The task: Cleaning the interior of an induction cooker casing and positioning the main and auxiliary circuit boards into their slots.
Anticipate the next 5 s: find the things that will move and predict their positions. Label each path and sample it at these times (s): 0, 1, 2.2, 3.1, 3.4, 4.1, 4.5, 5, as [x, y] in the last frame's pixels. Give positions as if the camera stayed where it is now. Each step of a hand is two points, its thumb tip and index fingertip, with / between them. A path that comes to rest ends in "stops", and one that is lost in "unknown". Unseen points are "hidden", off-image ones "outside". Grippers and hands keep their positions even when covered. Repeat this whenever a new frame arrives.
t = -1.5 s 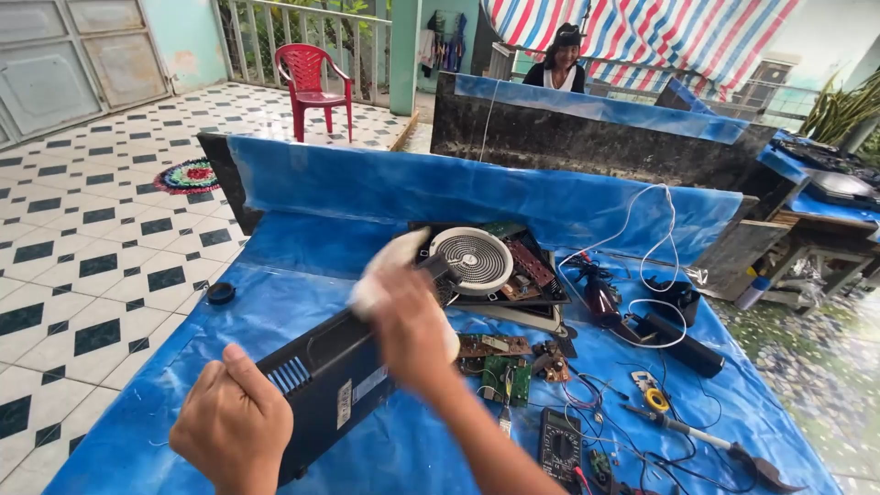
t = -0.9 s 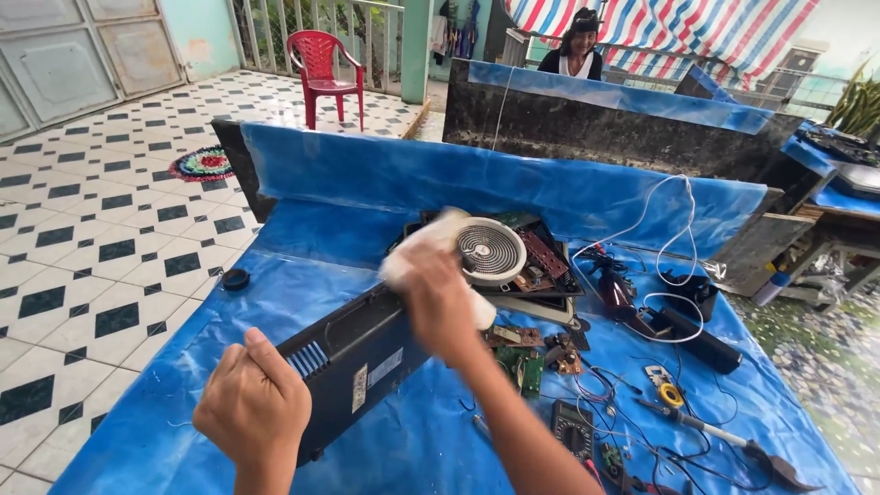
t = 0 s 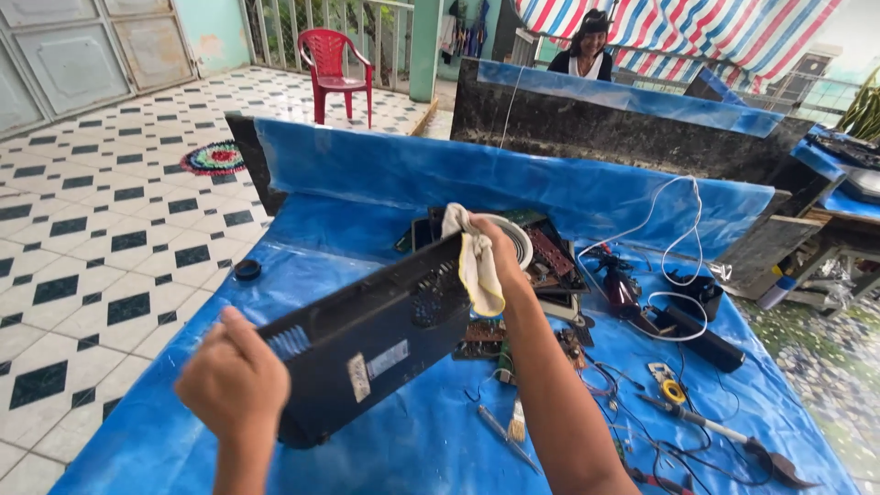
black plastic cooker casing: [369, 337] [349, 339] [348, 333] [354, 322] [363, 333] [413, 444] [404, 436] [399, 435]
white cleaning cloth: [476, 264] [389, 253] [405, 260] [438, 330] [436, 355] [437, 372] [432, 354] [415, 352]
left hand: [225, 311]/[255, 354] [216, 335]/[261, 352] [219, 333]/[278, 363] [217, 332]/[283, 364] [231, 351]/[285, 371] [306, 480]/[325, 436] [282, 463]/[309, 458] [321, 455]/[296, 442]
right hand: [474, 220]/[461, 224] [405, 207]/[420, 211] [413, 223]/[407, 217] [446, 246]/[428, 248] [428, 292]/[412, 294] [454, 371]/[456, 354] [453, 354]/[450, 344] [426, 339]/[417, 332]

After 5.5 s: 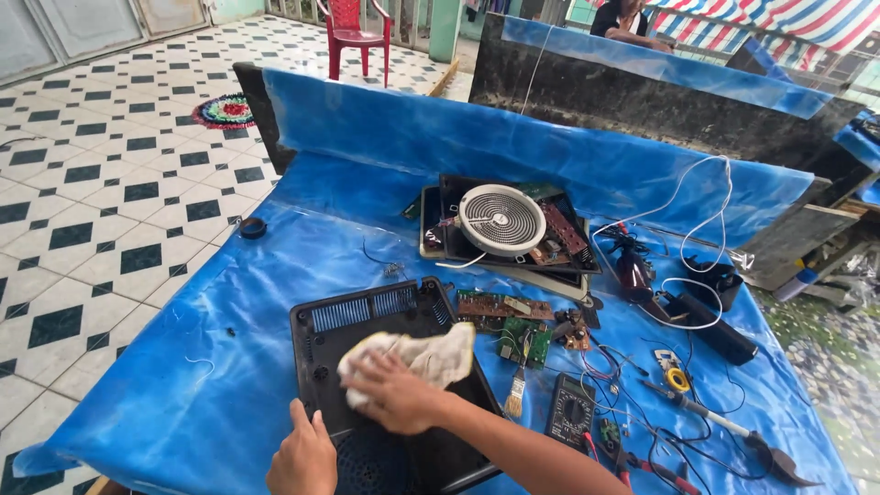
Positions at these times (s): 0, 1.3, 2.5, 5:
black plastic cooker casing: [392, 392] [389, 371] [396, 382] [340, 409]
white cleaning cloth: [413, 360] [400, 379] [425, 388] [562, 351]
left hand: [318, 414]/[296, 406] [321, 413]/[300, 404] [324, 415]/[303, 407] [200, 432]/[193, 429]
right hand: [357, 407]/[339, 378] [339, 431]/[315, 405] [421, 403]/[407, 396] [385, 488]/[365, 492]

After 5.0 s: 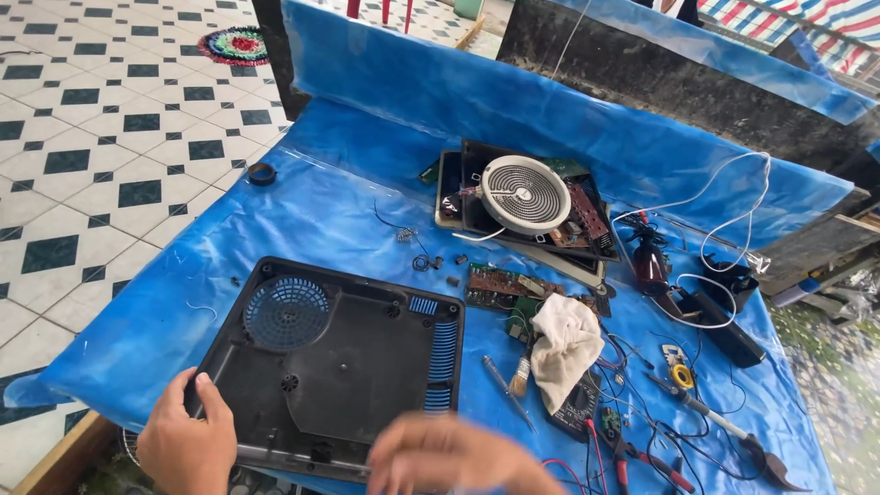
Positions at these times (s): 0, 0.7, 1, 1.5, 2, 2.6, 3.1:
small metal coil spring: hidden hidden [414, 223] [466, 260] [474, 302] [414, 359] [273, 453]
left hand: [201, 379]/[193, 375] [206, 384]/[195, 373] [200, 375]/[191, 371] [367, 307]/[353, 279] [457, 297]/[450, 305] [387, 338]/[424, 357] [235, 457]/[274, 456]
right hand: [395, 458]/[372, 459] [410, 231]/[388, 226] [407, 235]/[404, 217] [453, 267]/[459, 251] [476, 318]/[472, 293] [504, 283]/[498, 270] [487, 259]/[485, 251]

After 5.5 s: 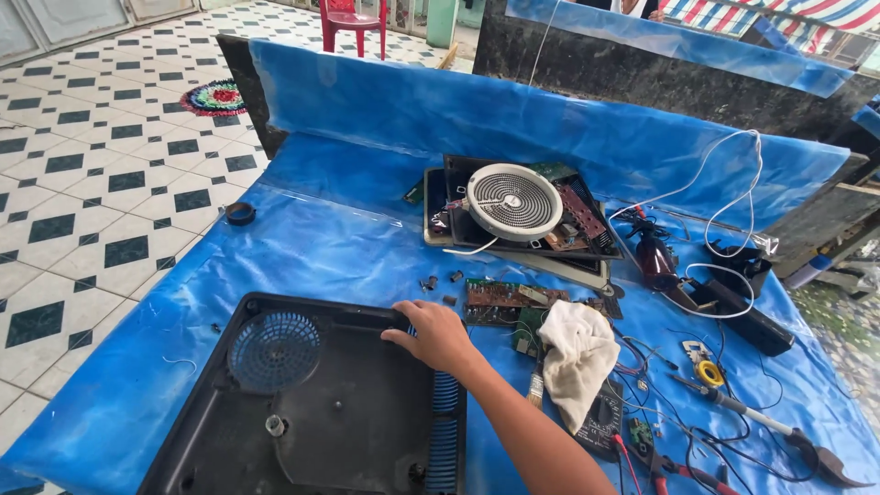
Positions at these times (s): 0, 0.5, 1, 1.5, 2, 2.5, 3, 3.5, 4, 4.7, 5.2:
black plastic cooker casing: [323, 406] [328, 352] [328, 352] [328, 352] [328, 352] [328, 352] [328, 352] [332, 354] [331, 356] stops
small metal coil spring: hidden hidden [362, 393] [427, 298] [409, 302] [410, 317] [389, 319] stops
small metal coil spring: hidden hidden [353, 454] [329, 469] [305, 487] [306, 486] [304, 424] [344, 427] [322, 413] stops
right hand: [386, 335]/[395, 308] [362, 428]/[331, 376] [364, 403]/[356, 395] [429, 303]/[425, 289] [412, 303]/[407, 294] [396, 340]/[388, 318] [344, 434]/[336, 423] [362, 441]/[340, 416] [434, 334]/[438, 302] [437, 353]/[447, 350] [447, 400]/[467, 407]

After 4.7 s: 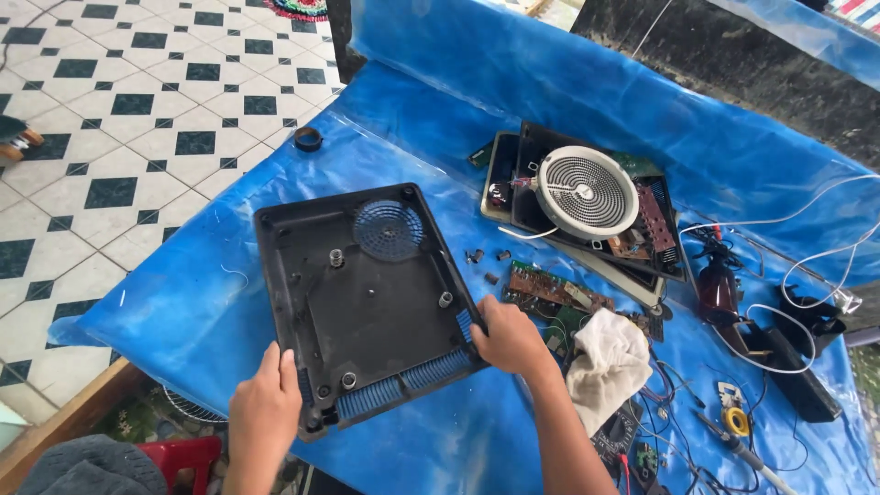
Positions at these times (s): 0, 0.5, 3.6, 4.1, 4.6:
black plastic cooker casing: [369, 302] [370, 310] [393, 369] stops
long brown circuit board: [557, 289] [557, 289] [630, 231] [674, 214] [710, 237]
left hand: [291, 355]/[288, 361] [271, 345]/[276, 346] unknown
right hand: [471, 327]/[481, 327] [470, 376]/[489, 388] [626, 260]/[657, 224] [651, 243]/[698, 223] [702, 227]/[703, 222]

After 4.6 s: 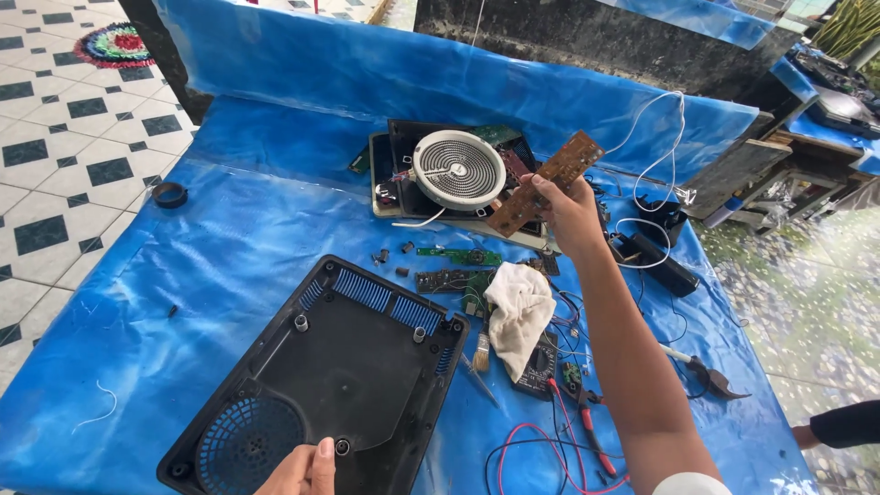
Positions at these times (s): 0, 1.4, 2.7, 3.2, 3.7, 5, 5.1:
black plastic cooker casing: [327, 392] [330, 406] stops
long brown circuit board: [545, 184] [453, 292] [447, 288] [497, 244] [377, 324] [363, 333] [361, 333]
left hand: [331, 441]/[322, 487] [156, 451]/[159, 450] [163, 461]/[171, 462] stops
right hand: [537, 178]/[538, 174] [477, 283]/[471, 258] [452, 331]/[453, 313] [541, 255]/[530, 246] [432, 330]/[420, 312] [393, 367]/[404, 352] [396, 366]/[404, 350]

